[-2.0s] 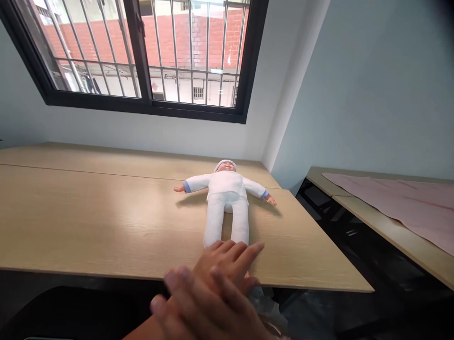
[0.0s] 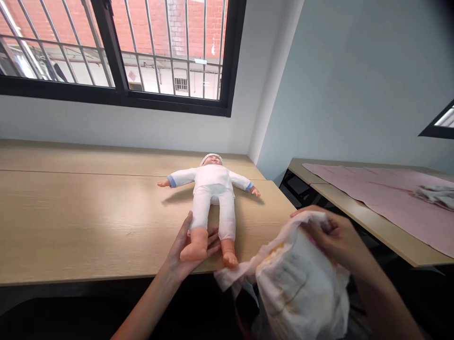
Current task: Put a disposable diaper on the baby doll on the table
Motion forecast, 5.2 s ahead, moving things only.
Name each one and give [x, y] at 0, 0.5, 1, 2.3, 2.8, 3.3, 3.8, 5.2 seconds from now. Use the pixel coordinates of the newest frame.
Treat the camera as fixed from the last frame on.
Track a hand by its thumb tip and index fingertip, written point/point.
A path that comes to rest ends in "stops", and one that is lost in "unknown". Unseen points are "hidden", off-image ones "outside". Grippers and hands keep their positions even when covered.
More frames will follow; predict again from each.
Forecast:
baby doll in white outfit: [214, 187] [210, 185] [211, 181] [219, 164] [213, 182] [213, 183] [213, 184] [213, 179]
white disposable diaper: [297, 281] [293, 186] [269, 242] hidden hidden [214, 211] stops
left hand: [194, 211]/[216, 221] [186, 213]/[222, 221] [206, 206]/[223, 196] [227, 161]/[238, 161] [213, 221]/[225, 213] [211, 222]/[223, 219] [220, 207]/[210, 191] [204, 189]/[207, 171]
right hand: [297, 219]/[293, 222] [313, 160]/[298, 155] [262, 222]/[256, 204] unknown

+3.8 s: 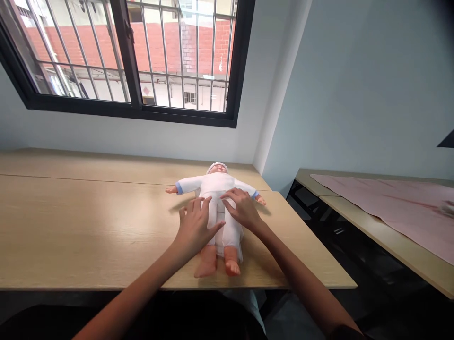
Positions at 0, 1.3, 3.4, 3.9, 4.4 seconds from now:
left hand: [225, 218]/[215, 201] [209, 199]/[213, 180] unknown
right hand: [225, 199]/[221, 199] [229, 199]/[223, 180] [212, 234]/[214, 230] unknown

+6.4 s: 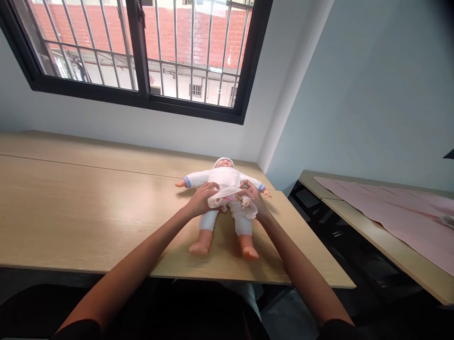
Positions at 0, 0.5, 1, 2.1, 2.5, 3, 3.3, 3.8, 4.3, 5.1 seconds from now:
white disposable diaper: [228, 197] [232, 196] [222, 187] [227, 195] [225, 196] [226, 195] [227, 195] [230, 195] [229, 194] [226, 194]
left hand: [223, 209]/[223, 205] [227, 194]/[227, 197] [215, 181]/[218, 185] [218, 185]/[213, 192] [212, 186]/[211, 189] [212, 186]/[203, 191] [211, 176]/[202, 186] [247, 199]/[249, 186] [243, 198]/[248, 187] [239, 202]/[247, 201]

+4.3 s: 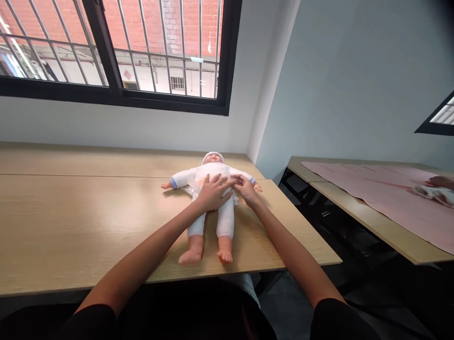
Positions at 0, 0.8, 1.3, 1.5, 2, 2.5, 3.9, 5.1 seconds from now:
left hand: [231, 192]/[236, 181] [227, 197]/[236, 194] [231, 197]/[236, 195] [231, 197]/[236, 194] [230, 195]/[238, 185] [238, 188]/[234, 189] [231, 183]/[232, 183] [232, 183]/[231, 186]
right hand: [231, 185]/[231, 178] [233, 205]/[237, 194] [234, 197]/[234, 194] [235, 196]/[236, 191] [235, 190]/[238, 183] [240, 186]/[240, 179] [242, 187]/[240, 182] [238, 184]/[237, 172]

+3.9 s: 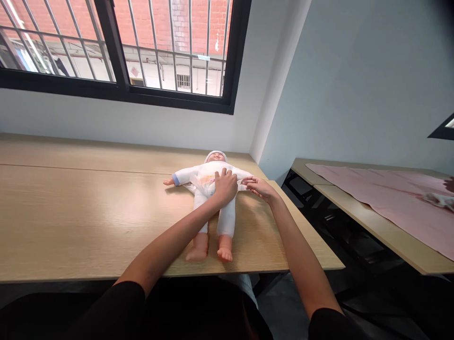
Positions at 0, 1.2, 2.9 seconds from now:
left hand: [233, 182]/[234, 183] [234, 182]/[233, 185] [239, 191]/[240, 187]
right hand: [244, 187]/[242, 181] [241, 184]/[240, 171] [246, 178]/[248, 170]

